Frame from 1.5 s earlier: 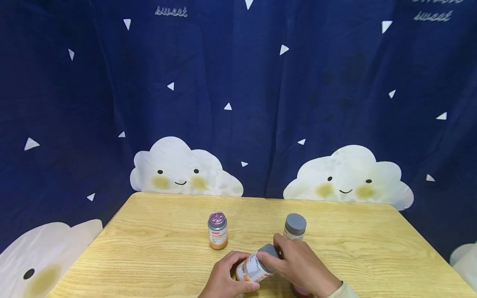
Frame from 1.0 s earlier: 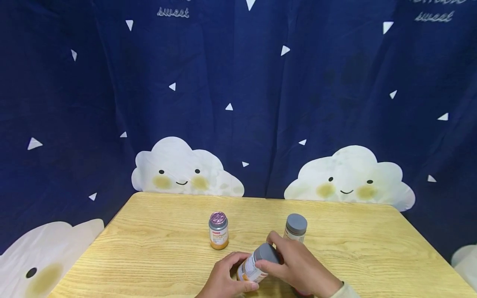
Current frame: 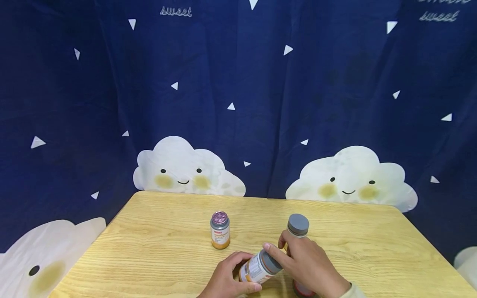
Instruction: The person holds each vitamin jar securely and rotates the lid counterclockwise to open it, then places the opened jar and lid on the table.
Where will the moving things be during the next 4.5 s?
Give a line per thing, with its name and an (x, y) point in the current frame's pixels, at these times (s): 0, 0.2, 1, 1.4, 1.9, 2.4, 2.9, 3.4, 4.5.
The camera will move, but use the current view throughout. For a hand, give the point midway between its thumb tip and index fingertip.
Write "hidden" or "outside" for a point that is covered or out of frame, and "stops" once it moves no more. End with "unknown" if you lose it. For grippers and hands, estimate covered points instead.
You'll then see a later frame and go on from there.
right hand: (273, 248) (274, 251) (270, 254) (269, 257) (272, 257) (273, 246) (269, 247) (269, 254) (272, 263)

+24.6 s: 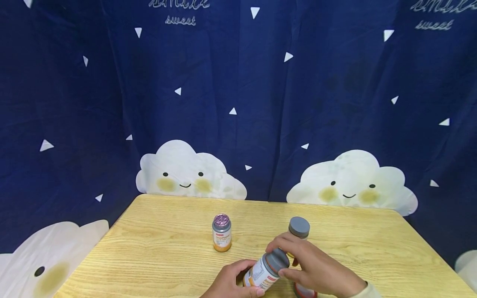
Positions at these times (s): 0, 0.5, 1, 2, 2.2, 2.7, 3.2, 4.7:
vitamin jar with white and orange label: (261, 274) (261, 275) (262, 275) (262, 275) (262, 275) (261, 271) (255, 252) (263, 233)
gray jar lid with orange inner rim: (277, 262) (275, 262) (277, 263) (279, 264) (279, 264) (286, 254) (284, 253) (264, 290)
left hand: (264, 273) (264, 274) (264, 275) (264, 275) (264, 275) (263, 273) (259, 254) (268, 236)
right hand: (275, 263) (274, 246) (276, 255) (275, 261) (276, 262) (284, 255) (283, 254) (265, 293)

